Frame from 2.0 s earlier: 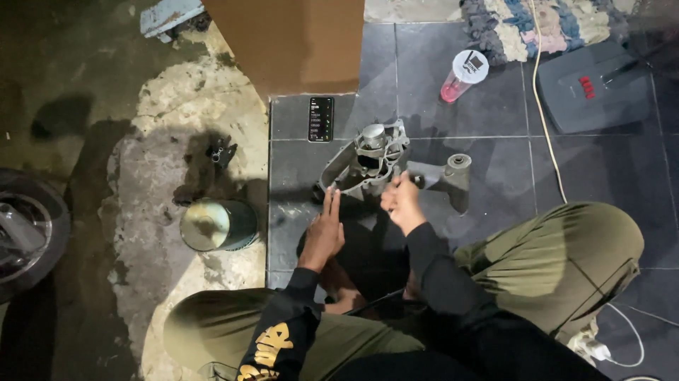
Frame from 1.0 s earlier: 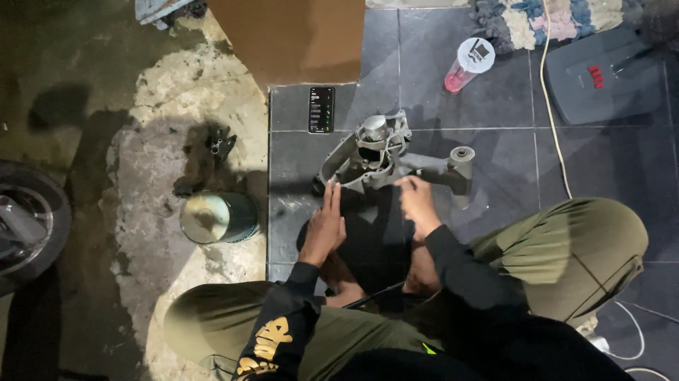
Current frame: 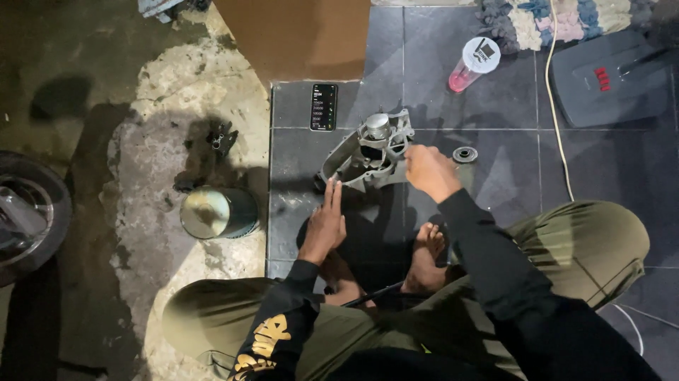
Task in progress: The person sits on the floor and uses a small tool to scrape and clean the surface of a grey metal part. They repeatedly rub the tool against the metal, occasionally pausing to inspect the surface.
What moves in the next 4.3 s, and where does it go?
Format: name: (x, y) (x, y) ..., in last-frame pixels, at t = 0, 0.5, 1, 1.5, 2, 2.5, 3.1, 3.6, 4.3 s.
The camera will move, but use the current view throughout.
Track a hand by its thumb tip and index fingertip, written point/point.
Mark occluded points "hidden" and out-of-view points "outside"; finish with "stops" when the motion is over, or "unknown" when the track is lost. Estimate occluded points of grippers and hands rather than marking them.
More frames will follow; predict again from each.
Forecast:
small metal scraper tool: (406, 149) (393, 148) (398, 155) (395, 158) (405, 145) (407, 146) (406, 149) (404, 151) (399, 148)
right hand: (409, 161)/(408, 158) (407, 156)/(408, 158) (409, 167)/(413, 169) (405, 172)/(411, 172) (405, 164)/(412, 168) (415, 161)/(420, 164) (410, 160)/(416, 164) (411, 157)/(418, 165) (404, 156)/(411, 162)

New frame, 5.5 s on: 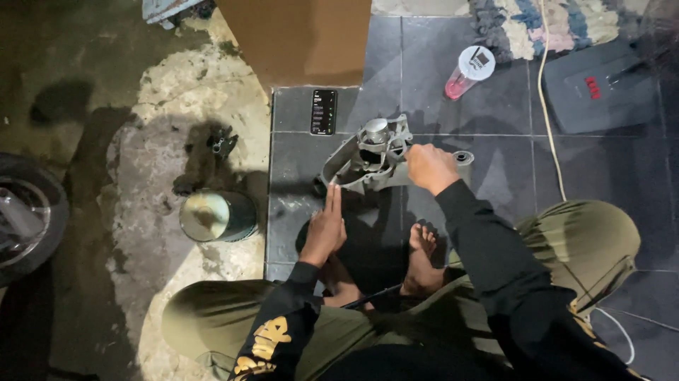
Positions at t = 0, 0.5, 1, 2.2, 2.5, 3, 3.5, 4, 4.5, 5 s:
small metal scraper tool: (403, 153) (403, 151) (398, 165) (402, 175) (404, 170) (393, 166) (393, 176) (397, 172) (390, 183) (394, 182)
right hand: (411, 161)/(416, 166) (405, 165)/(401, 164) (408, 183)/(403, 184) (399, 188)/(398, 178) (398, 182)/(401, 168) (394, 186)/(396, 169) (391, 182)/(390, 179) (401, 173)/(388, 183) (394, 183)/(382, 198) (393, 187)/(383, 203)

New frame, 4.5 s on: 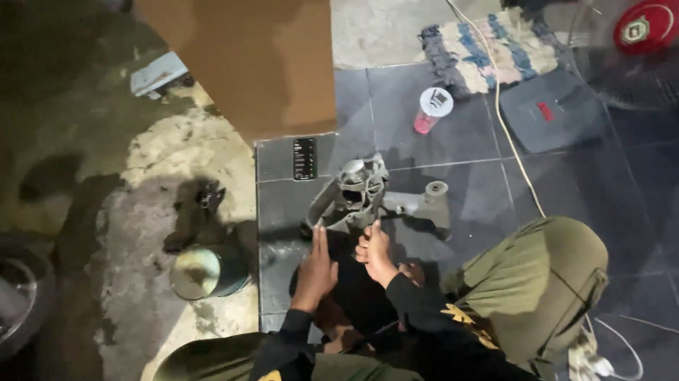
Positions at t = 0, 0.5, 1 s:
right hand: (378, 218)/(369, 233) (378, 221)/(370, 238) (376, 226)/(368, 247)

